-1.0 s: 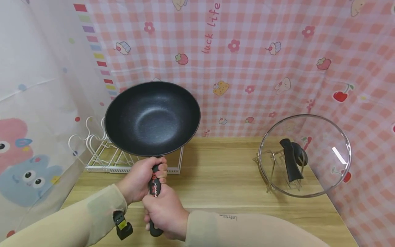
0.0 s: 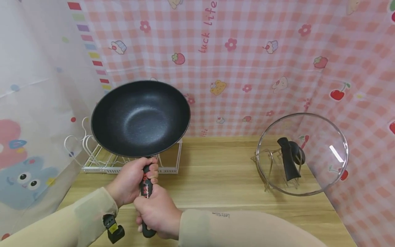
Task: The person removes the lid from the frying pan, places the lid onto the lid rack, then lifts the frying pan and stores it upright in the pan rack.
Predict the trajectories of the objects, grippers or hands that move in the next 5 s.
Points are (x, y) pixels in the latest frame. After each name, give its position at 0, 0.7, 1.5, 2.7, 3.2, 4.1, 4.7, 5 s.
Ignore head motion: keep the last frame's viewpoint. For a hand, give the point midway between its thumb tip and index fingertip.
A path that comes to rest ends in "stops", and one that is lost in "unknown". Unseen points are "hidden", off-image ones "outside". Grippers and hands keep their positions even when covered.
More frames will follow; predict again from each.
black frying pan: (141, 121) (136, 121) (130, 121) (124, 118) (121, 116) (116, 111) (112, 107) (111, 104)
left hand: (157, 159) (153, 159) (149, 160) (146, 159) (145, 158) (144, 158) (141, 159) (140, 158)
right hand: (137, 198) (135, 200) (132, 202) (130, 203) (129, 202) (133, 203) (133, 198) (130, 195)

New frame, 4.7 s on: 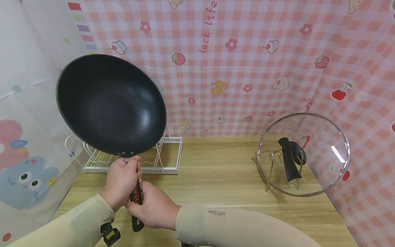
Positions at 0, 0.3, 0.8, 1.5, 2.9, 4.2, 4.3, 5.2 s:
black frying pan: (112, 107) (111, 104) (113, 101) (120, 100) (128, 106) (132, 112) (132, 113) (134, 116)

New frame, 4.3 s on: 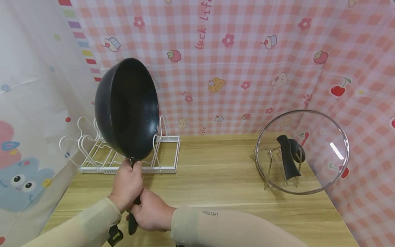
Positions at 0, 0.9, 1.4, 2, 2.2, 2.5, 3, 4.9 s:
black frying pan: (127, 112) (129, 115) (131, 116) (133, 118) (134, 119) (135, 120) (137, 123) (142, 131)
left hand: (141, 161) (142, 163) (143, 164) (145, 165) (146, 165) (147, 166) (149, 167) (152, 173)
right hand: (129, 199) (132, 201) (133, 200) (137, 200) (137, 199) (138, 198) (140, 201) (146, 207)

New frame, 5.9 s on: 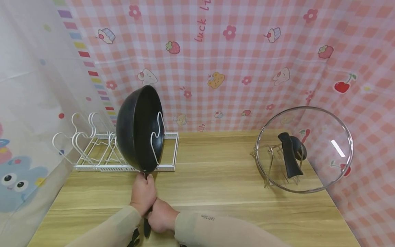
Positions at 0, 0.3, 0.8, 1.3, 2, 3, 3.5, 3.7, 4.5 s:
right hand: (147, 208) (147, 207) (147, 206) (147, 206) (147, 207) (148, 205) (147, 205) (149, 205) (166, 184)

